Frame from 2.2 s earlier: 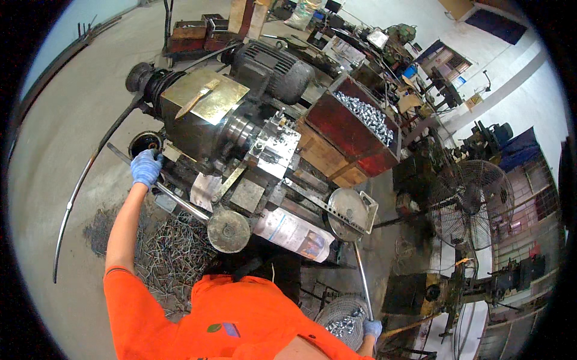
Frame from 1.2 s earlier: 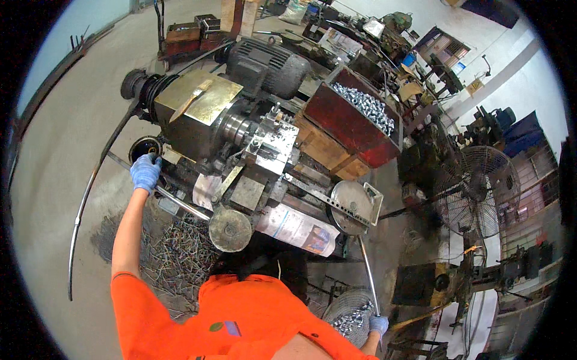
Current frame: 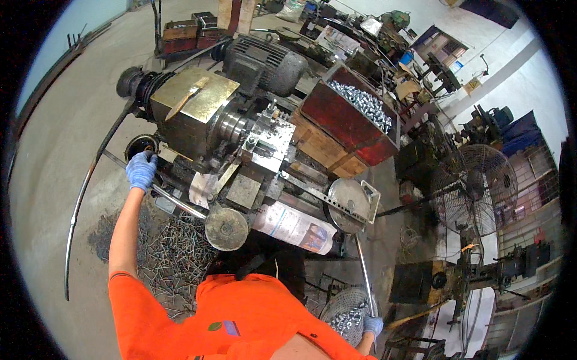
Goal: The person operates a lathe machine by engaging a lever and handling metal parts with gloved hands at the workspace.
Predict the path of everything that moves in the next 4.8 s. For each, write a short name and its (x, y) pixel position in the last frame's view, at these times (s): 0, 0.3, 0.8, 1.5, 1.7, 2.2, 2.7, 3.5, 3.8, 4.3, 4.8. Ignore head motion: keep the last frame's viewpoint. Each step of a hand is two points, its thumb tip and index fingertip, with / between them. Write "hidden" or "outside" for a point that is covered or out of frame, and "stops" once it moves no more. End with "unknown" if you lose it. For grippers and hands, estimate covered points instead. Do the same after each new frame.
steel feed lever on wheel: (366, 277) (365, 277) (364, 277) (366, 283) (366, 280) (386, 254) (395, 223) stops
steel lever with round hub: (173, 200) (174, 200) (173, 200) (170, 195) (169, 195) (167, 196) (159, 188) stops
left hand: (155, 155)/(150, 154) (155, 155)/(149, 154) (153, 156)/(149, 155) (153, 157)/(148, 154) (152, 156)/(147, 154) (150, 162)/(145, 161) (126, 186)/(126, 185) (165, 206)/(160, 206) (158, 191)/(154, 192) (158, 150)/(165, 151) (147, 182)/(153, 187)
right hand: (366, 316)/(374, 320) (366, 317)/(373, 321) (366, 317)/(372, 322) (362, 319)/(372, 320) (361, 312)/(367, 315) (385, 260)/(391, 262) (377, 233)/(392, 226) (372, 243)/(374, 245) (351, 205)/(355, 203) (350, 236)/(354, 235) (344, 227)/(348, 223)

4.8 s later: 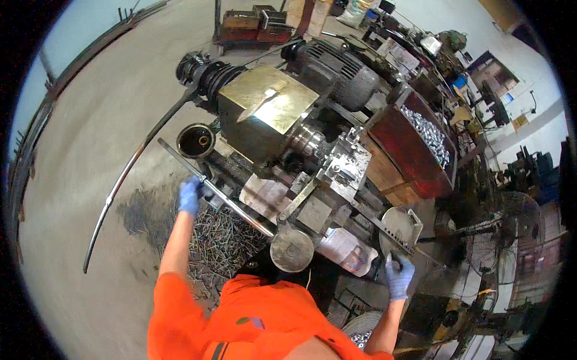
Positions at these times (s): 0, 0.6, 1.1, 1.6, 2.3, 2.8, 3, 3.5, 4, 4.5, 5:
long bent clamping lever: (125, 171) (124, 174) (149, 185) (152, 182) (146, 191) stops
wooden-handled brush: (261, 101) (261, 101) (261, 101) (261, 101) (261, 105) (318, 154) (316, 157) (279, 99) (276, 100) (272, 100) (269, 100)
small metal workpiece: (325, 150) hidden hidden (348, 152) (376, 245) (373, 260) (374, 263) (389, 283) (380, 338) hidden hidden
small metal workpiece: hidden hidden hidden hidden hidden hidden hidden hidden hidden (367, 318) (376, 289)
left hand: (197, 174)/(202, 180) (110, 169)/(105, 167) (138, 209)/(134, 222) (157, 186)/(154, 172) (258, 121)/(253, 106) (317, 161)/(312, 152) (312, 165)/(307, 157) (268, 111)/(259, 98) (218, 87)/(209, 93) (220, 110)/(210, 119) (308, 191)/(308, 188)
right hand: (389, 256)/(393, 253) (312, 166)/(323, 157) (294, 154)/(310, 152) (347, 153)/(360, 153) (372, 245)/(379, 240) (368, 260)/(372, 255) (368, 262)/(373, 257) (386, 280)/(390, 280) (380, 334)/(380, 340) (374, 317)/(375, 323) (379, 295)/(383, 293)

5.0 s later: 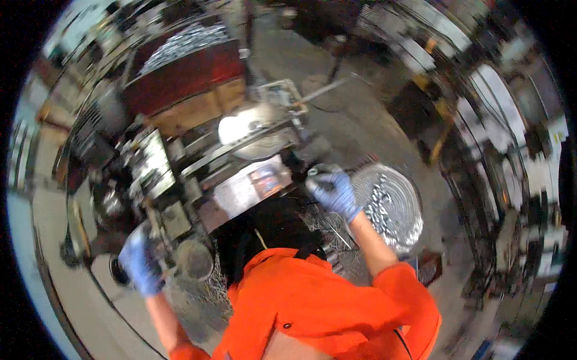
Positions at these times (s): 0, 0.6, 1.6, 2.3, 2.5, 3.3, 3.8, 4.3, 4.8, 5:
long bent clamping lever: (117, 313) (117, 313) (133, 332) (131, 332) (116, 336) stops
steel feed lever on wheel: (325, 89) (325, 89) (325, 89) (325, 89) (325, 89) (325, 89) (329, 93) (351, 129) (359, 149) (362, 150)
steel lever with round hub: (146, 284) (146, 284) (146, 284) (146, 284) (146, 284) (146, 284) (146, 284) (158, 280) stops
small metal workpiece: (314, 175) (203, 227) (137, 186) (134, 186) (136, 183) (134, 188) (134, 188) (134, 188) hidden hidden
left hand: (135, 236)/(140, 228) (190, 215)/(201, 218) (138, 343)/(138, 344) (155, 341)/(155, 345) (134, 349)/(134, 350) (172, 275)/(166, 278) (139, 293)/(138, 294) (131, 265)/(130, 271) (126, 266)/(125, 269) (125, 266)/(125, 269)
right hand: (309, 186)/(312, 179) (205, 248)/(197, 234) (132, 204)/(138, 185) (131, 212)/(133, 189) (131, 210)/(137, 184) (231, 141)/(238, 130) (324, 103)/(327, 87) (345, 131)/(355, 128) (401, 178)/(407, 177) (401, 178)/(408, 178)

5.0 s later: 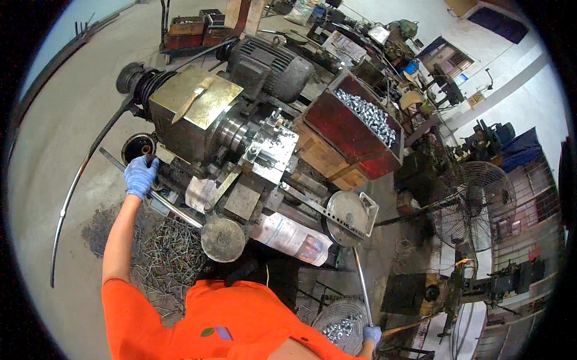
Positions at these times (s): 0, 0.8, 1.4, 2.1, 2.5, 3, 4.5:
steel feed lever on wheel: (363, 288) (361, 287) (361, 287) (357, 291) (354, 292) stops
steel lever with round hub: (168, 204) (167, 204) (167, 205) (161, 201) (155, 197) stops
right hand: (367, 326)/(371, 330) (367, 327)/(370, 331) (365, 328)/(368, 332) (362, 328)/(365, 333) (360, 331)/(363, 334) (357, 332)/(361, 336) (353, 331)/(359, 335)

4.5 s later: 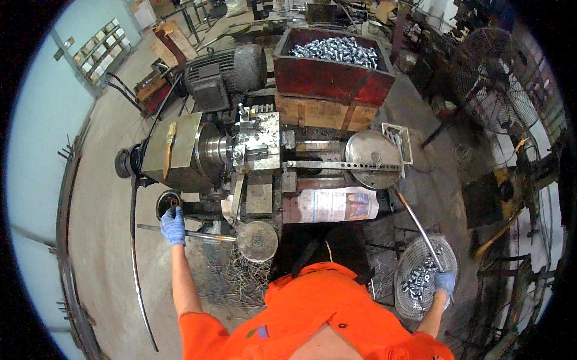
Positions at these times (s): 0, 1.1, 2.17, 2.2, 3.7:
steel feed lever on wheel: (422, 231) (431, 158) stops
left hand: (178, 208)/(176, 208) (169, 235)/(171, 234) (182, 234)/(181, 235) (180, 231)/(180, 231) (217, 204)/(212, 195)
right hand: (437, 272)/(445, 274) (413, 178)/(427, 165) (405, 204)/(412, 205) (403, 204)/(409, 205) (370, 204)/(375, 202)

